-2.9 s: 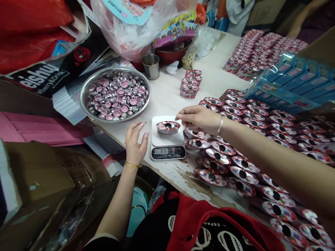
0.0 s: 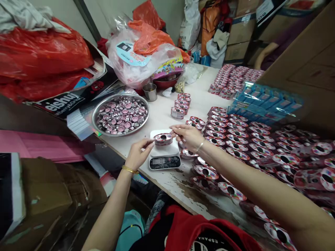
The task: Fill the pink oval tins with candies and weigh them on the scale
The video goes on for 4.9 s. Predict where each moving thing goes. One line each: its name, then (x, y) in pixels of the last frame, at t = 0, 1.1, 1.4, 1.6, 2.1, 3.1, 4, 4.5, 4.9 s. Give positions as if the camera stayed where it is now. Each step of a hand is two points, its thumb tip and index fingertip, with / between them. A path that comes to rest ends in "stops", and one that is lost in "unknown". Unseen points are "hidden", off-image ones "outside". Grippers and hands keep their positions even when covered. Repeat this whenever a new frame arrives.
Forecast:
left hand: (154, 144)/(155, 142) (144, 151)/(146, 149) (147, 152)/(148, 150) (146, 152)/(148, 150) (146, 151)/(147, 148) (151, 148)/(149, 140) (155, 145)/(154, 137) (155, 145)/(154, 138) (160, 147)/(157, 137)
right hand: (171, 128)/(171, 128) (170, 131)/(171, 134) (160, 135)/(162, 137) (162, 138)/(162, 135) (162, 138)/(161, 133) (183, 132)/(183, 132) (161, 133)/(156, 134) (159, 111)/(153, 122) (167, 111)/(155, 122)

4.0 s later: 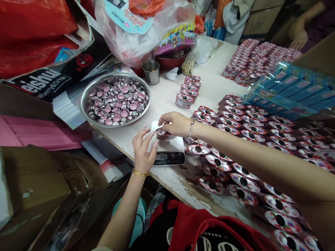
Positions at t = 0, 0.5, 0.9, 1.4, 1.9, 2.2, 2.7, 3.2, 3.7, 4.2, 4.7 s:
pink oval tin: (165, 134) (165, 134) (165, 134) (165, 134) (165, 134) (165, 134) (165, 134) (166, 132) (182, 104) stops
pink oval tin: (207, 112) (207, 112) (207, 112) (207, 112) (207, 112) (207, 112) (207, 112) (207, 112) (207, 112) (212, 104) (170, 132)
left hand: (157, 141)/(156, 131) (157, 141)/(156, 132) (163, 144)/(160, 131) (166, 140)/(168, 130) (151, 147)/(151, 143) (158, 147)/(159, 144) (172, 143)/(171, 143) (169, 133)/(170, 123) (191, 102)/(193, 97) (209, 99)/(209, 101) (166, 128)/(167, 127)
right hand: (165, 127)/(159, 127) (165, 99)/(155, 112) (176, 99)/(159, 113) (240, 109)/(215, 119) (288, 147)/(269, 145) (298, 157)/(283, 153) (281, 162)/(270, 158) (276, 159)/(262, 156) (289, 166)/(274, 163) (291, 170)/(275, 168) (297, 203)/(275, 193)

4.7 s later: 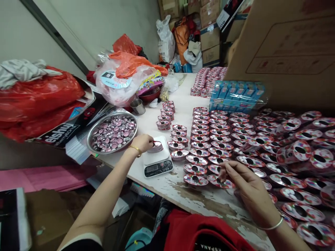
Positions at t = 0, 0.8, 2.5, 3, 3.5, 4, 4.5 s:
left hand: (151, 144)/(153, 143) (153, 152)/(158, 146) unknown
right hand: (226, 166)/(221, 167) (179, 145)/(180, 147) unknown

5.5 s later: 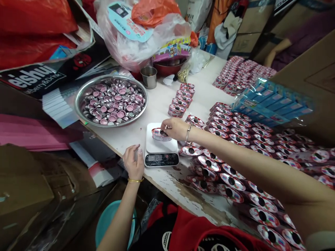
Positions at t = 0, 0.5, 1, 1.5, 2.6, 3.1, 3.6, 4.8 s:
pink oval tin: (161, 135) (161, 135) (161, 135) (173, 113) hidden (174, 114) stops
pink oval tin: (196, 121) (196, 121) (196, 121) (196, 121) (174, 119) (162, 134) stops
left hand: (139, 150)/(139, 145) (137, 151)/(139, 146) (154, 149)/(144, 134) (172, 117)/(175, 111) (173, 121)/(174, 117) (147, 137)/(149, 128) (145, 145)/(146, 136) (155, 141)/(155, 130)
right hand: (166, 130)/(161, 132) (198, 131)/(198, 131) (191, 137)/(190, 139) (233, 155)/(224, 159) (232, 161)/(222, 160) (200, 152)/(196, 151) (179, 135)/(183, 136) (160, 131)/(159, 126)

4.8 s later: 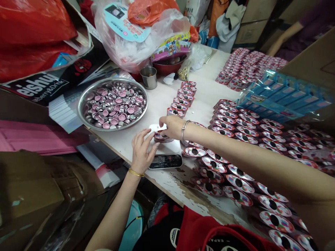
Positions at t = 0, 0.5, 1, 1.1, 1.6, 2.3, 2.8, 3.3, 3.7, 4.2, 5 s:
pink oval tin: (163, 137) (163, 137) (163, 137) (163, 137) (173, 141) (183, 113) (202, 91) stops
pink oval tin: (195, 127) (195, 127) (195, 127) (195, 127) (195, 127) (195, 127) (195, 127) (198, 126) (168, 131) (161, 137) (161, 137)
left hand: (157, 143)/(156, 132) (147, 133)/(150, 125) (150, 128)/(152, 128) (149, 128)/(151, 128) (177, 142)/(180, 135) (186, 115)/(189, 106) (206, 88)/(208, 86) (200, 120)/(197, 122) (167, 126)/(166, 128) (146, 135)/(146, 133) (143, 143)/(145, 140)
right hand: (162, 133)/(161, 128) (181, 122)/(182, 120) (193, 133)/(193, 130) (192, 134)/(193, 132) (184, 135)/(182, 144) (215, 147)/(208, 154) (251, 154)/(243, 158) (238, 157)/(229, 160) (235, 168)/(226, 174) (218, 169)/(211, 167) (163, 135)/(160, 133)

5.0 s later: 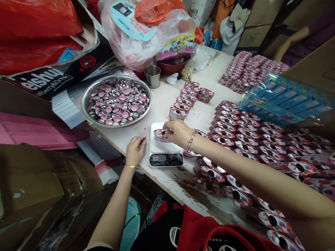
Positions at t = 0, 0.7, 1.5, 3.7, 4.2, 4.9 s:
small white candy: (195, 113) (189, 115) (179, 118) hidden hidden hidden
right hand: (166, 133)/(163, 131) (185, 123)/(187, 124) (181, 117)/(183, 117) unknown

